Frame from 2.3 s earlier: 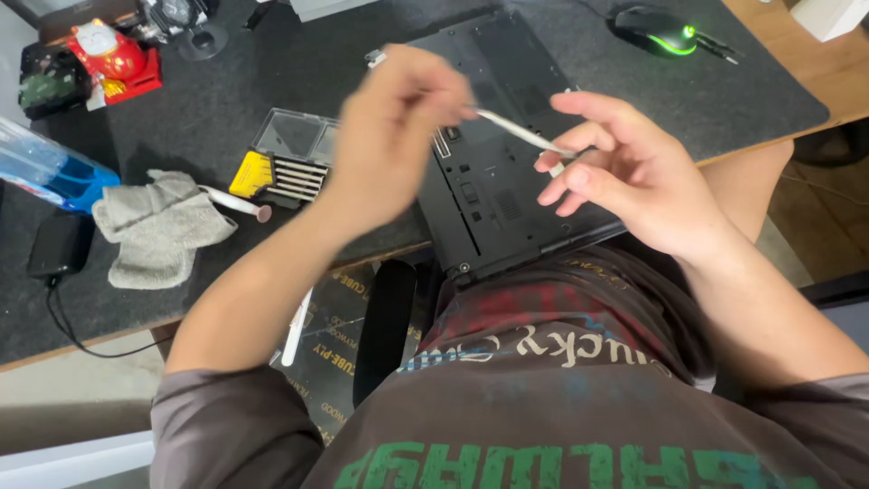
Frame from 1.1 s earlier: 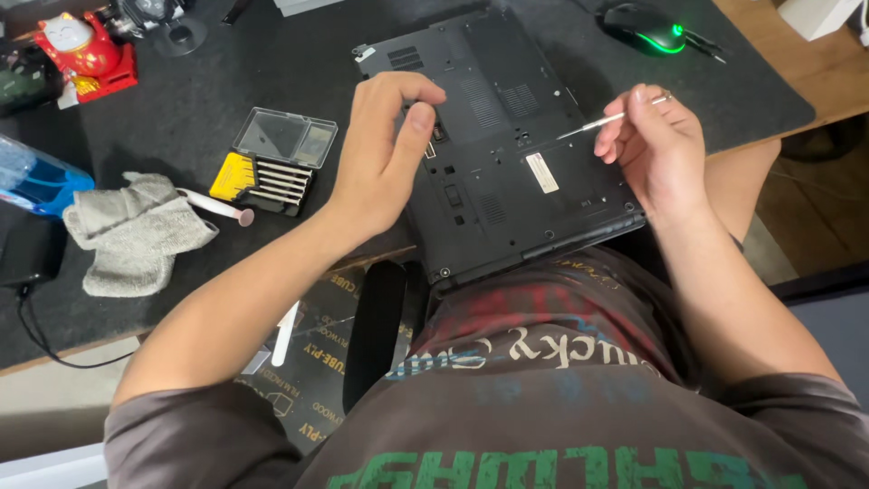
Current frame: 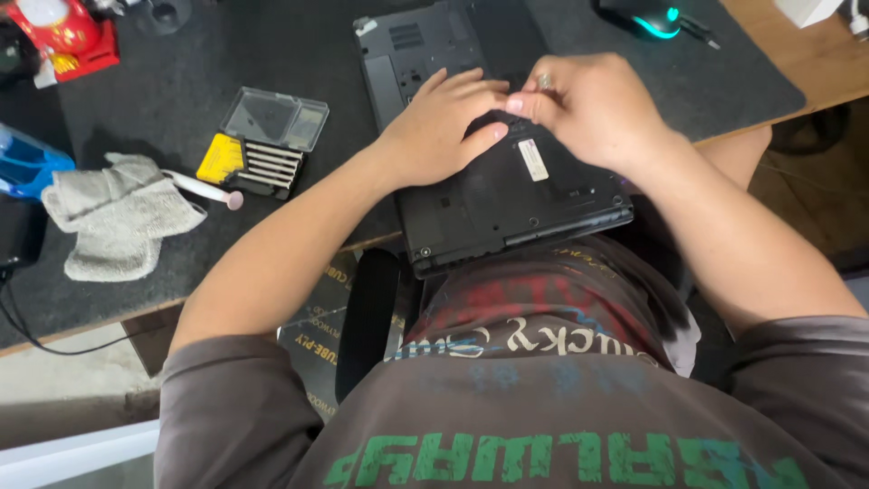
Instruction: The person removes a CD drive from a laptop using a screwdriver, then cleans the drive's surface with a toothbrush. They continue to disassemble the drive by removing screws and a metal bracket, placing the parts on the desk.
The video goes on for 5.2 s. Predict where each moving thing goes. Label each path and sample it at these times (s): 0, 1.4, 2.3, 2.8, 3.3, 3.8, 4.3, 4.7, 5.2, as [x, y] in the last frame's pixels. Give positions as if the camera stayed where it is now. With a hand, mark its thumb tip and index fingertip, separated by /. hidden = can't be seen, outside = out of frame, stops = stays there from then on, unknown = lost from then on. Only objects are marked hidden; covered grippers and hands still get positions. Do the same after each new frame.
small silver precision screwdriver: [542, 92] [540, 83] [536, 74] [539, 78] [522, 74] [520, 79] [531, 56] [698, 134] [587, 237]
silver CD drive with yellow label: [568, 231] [568, 231] [568, 231] [568, 231] [568, 231] [565, 229] [564, 231] [564, 231] [550, 214]
black plastic drive faceplate: hidden hidden hidden hidden hidden [569, 242] [567, 244] [567, 244] [550, 227]
left hand: [501, 127]/[516, 107] [501, 135]/[511, 113] [500, 136]/[511, 113] [499, 135]/[510, 114] [500, 135]/[511, 111] [503, 131]/[511, 109] [502, 136]/[509, 110] [507, 129]/[496, 81] [504, 110]/[493, 70]
right hand: [508, 101]/[531, 102] [522, 67]/[542, 95] [529, 40]/[537, 76] [527, 55]/[536, 84] [506, 49]/[519, 80] [500, 53]/[521, 97] [525, 17]/[529, 59] [675, 131]/[643, 146] [578, 216]/[571, 206]

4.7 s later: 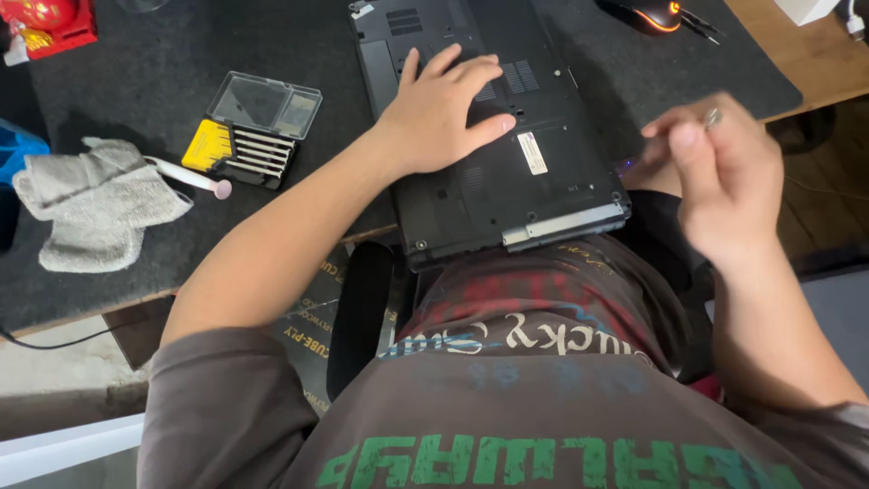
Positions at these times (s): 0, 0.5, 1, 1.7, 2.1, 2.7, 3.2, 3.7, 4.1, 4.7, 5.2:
small silver precision screwdriver: [706, 128] [587, 232] [610, 275] [737, 281] [836, 287] [636, 99] [585, 144] [590, 185] [610, 173] [636, 88] [618, 88]
silver CD drive with yellow label: [563, 225] [550, 209] [559, 224] [584, 268] [690, 178] [540, 103] [519, 101] [517, 110] [526, 107] stops
black plastic drive faceplate: [566, 238] [550, 222] [565, 251] [605, 330] [819, 174] [604, 70] [555, 86] [567, 94] [582, 92] [590, 113] [589, 118]
left hand: [509, 120]/[497, 70] [506, 100]/[495, 59] [503, 100]/[492, 59] [503, 106]/[493, 64] [505, 100]/[507, 75] [550, 199]/[518, 15] [544, 169]/[487, 10] [537, 157]/[505, 35] [534, 153]/[520, 29] [516, 156]/[546, 28] [515, 154]/[550, 28]
right hand: [684, 124]/[648, 140] [578, 211]/[572, 200] [608, 235]/[584, 230] [632, 325]/[614, 296] [728, 219]/[765, 234] [591, 98]/[592, 105] [546, 148]/[563, 97] [571, 122]/[574, 99] [587, 109]/[586, 101] [571, 54]/[605, 73] [587, 24]/[628, 68]

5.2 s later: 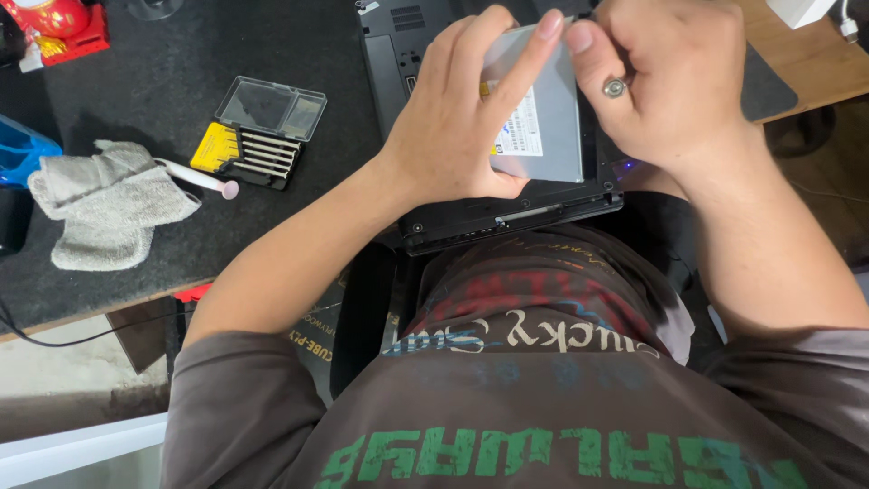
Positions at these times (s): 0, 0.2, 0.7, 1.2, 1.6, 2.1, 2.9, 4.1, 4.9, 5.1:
small silver precision screwdriver: [616, 87] [615, 87] [626, 85] [613, 136] [609, 112] [615, 108] [600, 127] [603, 84] [587, 141] [565, 173]
silver CD drive with yellow label: [532, 106] [536, 104] [523, 85] [517, 88] [497, 133] [505, 106] [495, 105] [492, 102] [498, 144] [490, 144]
black plastic drive faceplate: [588, 115] [590, 117] [575, 80] [567, 75] [539, 100] [550, 76] [512, 74] [504, 53] [528, 110] [535, 132]
left hand: [516, 153]/[550, 28] [519, 156]/[553, 26] [521, 155]/[525, 4] [514, 156]/[521, 3] [501, 174]/[548, 86] [515, 112]/[481, 105] [513, 109]/[506, 44] [499, 90]/[471, 26] [546, 162]/[481, 116] [535, 161]/[486, 120]
right hand: [585, 25]/[626, 68] [596, 19]/[634, 71] [569, 61]/[616, 91] [564, 118]/[629, 149] [541, 111]/[552, 79] [542, 125]/[555, 69] [532, 117]/[555, 83] [530, 70]/[550, 49] [516, 128]/[548, 86] [502, 164]/[545, 124]

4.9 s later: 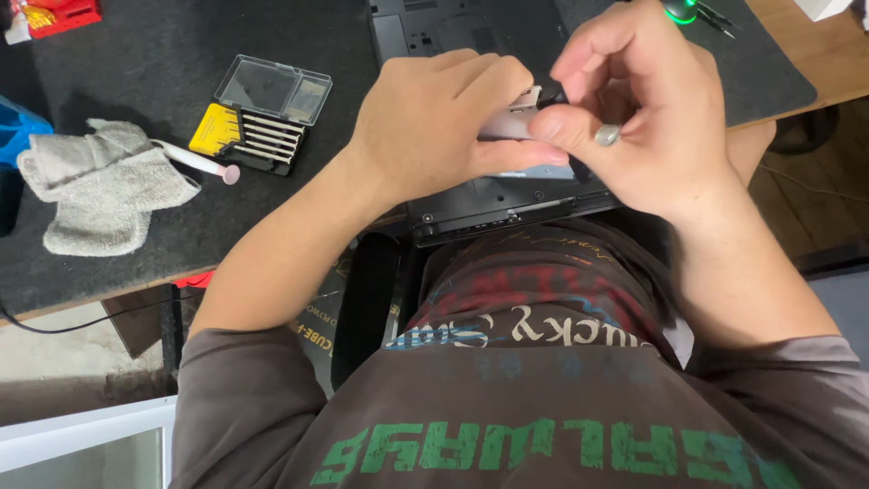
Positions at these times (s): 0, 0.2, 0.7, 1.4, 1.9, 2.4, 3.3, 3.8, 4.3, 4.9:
small silver precision screwdriver: [610, 133] [585, 166] [586, 192] [586, 205] [711, 125] [801, 68] [724, 120] [705, 133] [695, 127] [672, 47]
silver CD drive with yellow label: [516, 133] [508, 133] [527, 162] [534, 168] [506, 93] [518, 84] [483, 53] stops
black plastic drive faceplate: [549, 98] [555, 122] [560, 165] [556, 184] [700, 90] [705, 89] [646, 96] [633, 91] [593, 95] [174, 63]
left hand: [565, 154]/[498, 104] [553, 152]/[503, 108] [570, 198]/[503, 144] [549, 166]/[514, 151] [528, 125]/[459, 81] [525, 108]/[508, 91] [567, 246]/[599, 250] unknown
right hand: [535, 117]/[571, 74] [519, 154]/[564, 113] [510, 201]/[572, 178] [499, 213]/[569, 184] outside/[795, 62] [783, 22]/[771, 60] [685, 98]/[698, 94] [669, 95]/[685, 89] [644, 102]/[654, 86] [668, 55]/[668, 28]

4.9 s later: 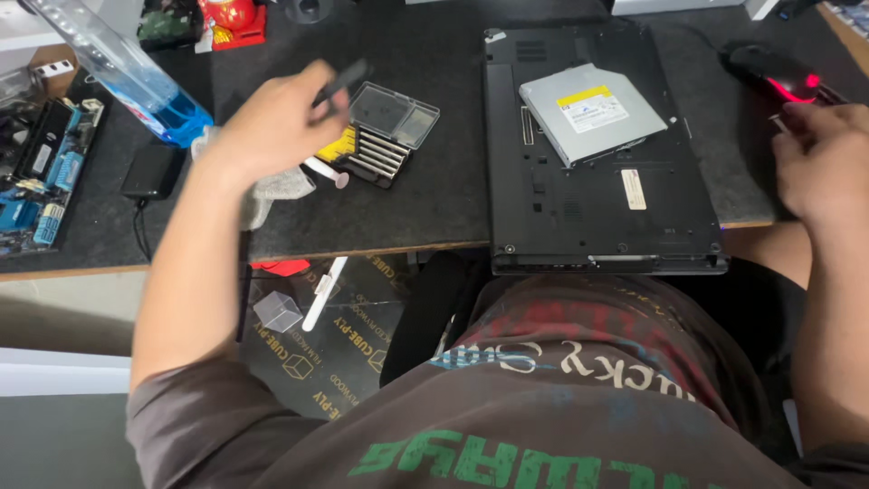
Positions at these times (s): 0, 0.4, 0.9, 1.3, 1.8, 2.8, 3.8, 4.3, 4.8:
small silver precision screwdriver: [785, 128] [770, 136] [780, 144] [794, 155] stops
black plastic drive faceplate: [330, 90] [295, 143] [460, 188] [628, 217] [598, 112] [578, 132] [591, 123] stops
white toothbrush with pink base: [318, 166] [310, 162] [484, 98] [665, 121] [744, 131] [658, 155] [623, 165] [612, 173] [647, 160]
light grey cloth: [265, 187] [258, 199] [256, 166] stops
left hand: [342, 114]/[327, 104] [299, 172]/[295, 159] [432, 144]/[483, 121] [663, 160]/[676, 156] [570, 111]/[588, 101] [562, 142]/[547, 140] [572, 141]/[553, 138] [554, 156]/[555, 140] [564, 162]/[559, 140]
right hand: [779, 135]/[783, 109] [765, 137]/[767, 126] [773, 120]/[756, 119] [689, 142]/[659, 118] [745, 150]/[731, 130] [655, 179]/[647, 150] [640, 181]/[629, 160] [632, 185]/[620, 179] [652, 179]/[641, 157]

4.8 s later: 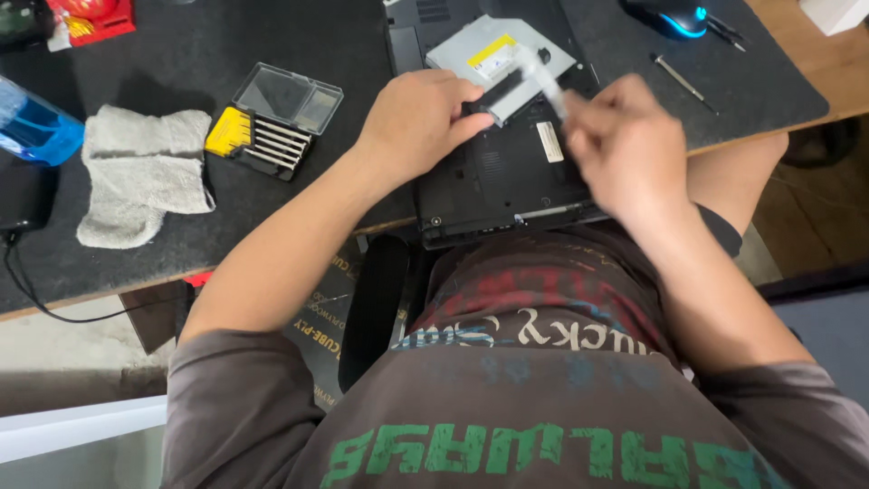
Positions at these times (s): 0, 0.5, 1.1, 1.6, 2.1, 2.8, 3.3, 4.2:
black plastic drive faceplate: [505, 86] [510, 87] [510, 84] [420, 72] [498, 52] [550, 48] [489, 78] [487, 71]
white toothbrush with pink base: [562, 109] [564, 115] [602, 103] [580, 111] [549, 110] [591, 106] [604, 105] [605, 96]
left hand: [485, 123]/[477, 101] [488, 124]/[472, 110] [458, 81]/[472, 63] [443, 15]/[454, 12] outside [532, 9]/[527, 53] [465, 88]/[450, 62] [463, 89]/[449, 77]
right hand: [570, 127]/[557, 107] [569, 131]/[557, 114] [613, 111]/[613, 91] [589, 121]/[590, 101] [559, 126]/[559, 91] [599, 116]/[600, 94] [607, 114]/[606, 91] [612, 114]/[610, 88]

